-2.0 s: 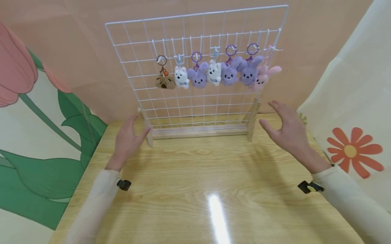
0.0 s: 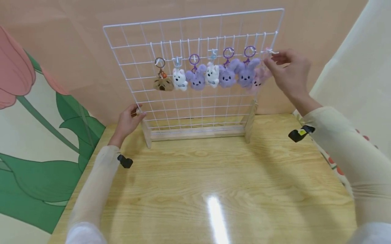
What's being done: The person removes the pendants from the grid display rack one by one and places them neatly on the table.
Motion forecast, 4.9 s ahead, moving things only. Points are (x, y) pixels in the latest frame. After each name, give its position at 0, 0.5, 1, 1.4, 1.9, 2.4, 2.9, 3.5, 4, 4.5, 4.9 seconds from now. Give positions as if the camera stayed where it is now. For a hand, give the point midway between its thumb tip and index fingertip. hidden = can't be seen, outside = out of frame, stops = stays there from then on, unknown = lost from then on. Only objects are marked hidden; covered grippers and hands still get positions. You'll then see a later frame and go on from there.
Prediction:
pink plush bunny keychain: (259, 79) (259, 79) (259, 78) (261, 78) (263, 82) (267, 83) (267, 92) (265, 112) (260, 131) (260, 146) (260, 157)
right hand: (275, 57) (275, 55) (276, 56) (278, 54) (283, 52) (287, 53) (288, 63) (283, 90) (277, 113) (276, 130) (277, 143)

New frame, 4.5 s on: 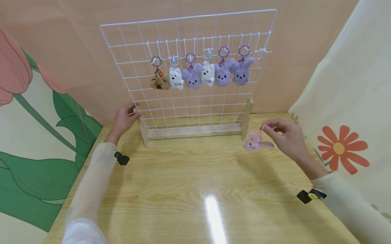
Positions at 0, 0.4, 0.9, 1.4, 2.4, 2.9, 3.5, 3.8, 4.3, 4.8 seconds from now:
pink plush bunny keychain: (254, 143) (254, 154) (255, 167) (257, 166) (250, 159) (245, 159) stops
right hand: (271, 127) (272, 140) (270, 154) (270, 153) (259, 141) (249, 141) (247, 143) (251, 139) (256, 115) (262, 89)

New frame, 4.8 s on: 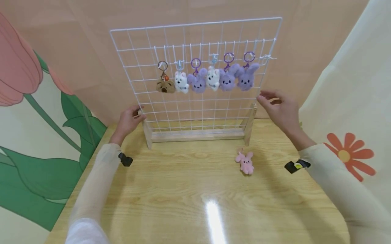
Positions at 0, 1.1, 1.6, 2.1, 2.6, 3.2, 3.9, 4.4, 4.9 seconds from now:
purple plush bunny keychain: (246, 79) (246, 79) (246, 79) (244, 78) (246, 80) (249, 82) (248, 93) (245, 112) (240, 131)
right hand: (267, 94) (261, 63) (259, 60) (259, 59) (261, 60) (265, 63) (262, 75) (259, 94) (253, 114)

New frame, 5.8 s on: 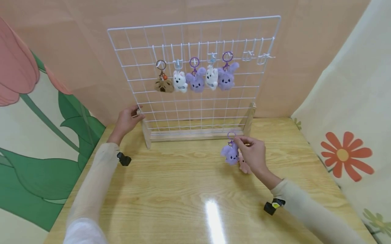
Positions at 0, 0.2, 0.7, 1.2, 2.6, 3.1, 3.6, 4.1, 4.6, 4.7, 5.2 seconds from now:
purple plush bunny keychain: (231, 153) (230, 159) (229, 166) stops
right hand: (242, 139) (240, 145) (239, 153) (238, 154) (236, 153) (235, 153) (239, 138) (242, 117) (242, 93) (242, 88) (243, 70)

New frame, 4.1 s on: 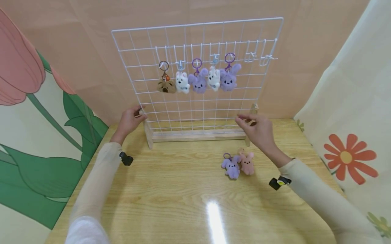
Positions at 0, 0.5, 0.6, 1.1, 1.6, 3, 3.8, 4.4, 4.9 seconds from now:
purple plush bunny keychain: (229, 80) (229, 80) (229, 80) (229, 80) (229, 80) (228, 79) (230, 81) (229, 87) (225, 103)
right hand: (244, 118) (245, 94) (244, 90) (245, 71) (243, 64) (243, 58) (244, 60) (244, 68) (239, 86)

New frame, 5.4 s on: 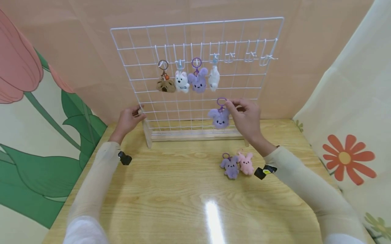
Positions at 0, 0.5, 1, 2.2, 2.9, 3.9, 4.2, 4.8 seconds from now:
purple plush bunny keychain: (220, 119) (216, 132) (213, 145) (213, 172) (212, 171) (212, 168) stops
right hand: (233, 103) (228, 119) (224, 134) (225, 163) (224, 158) (222, 155) (220, 157) (222, 149)

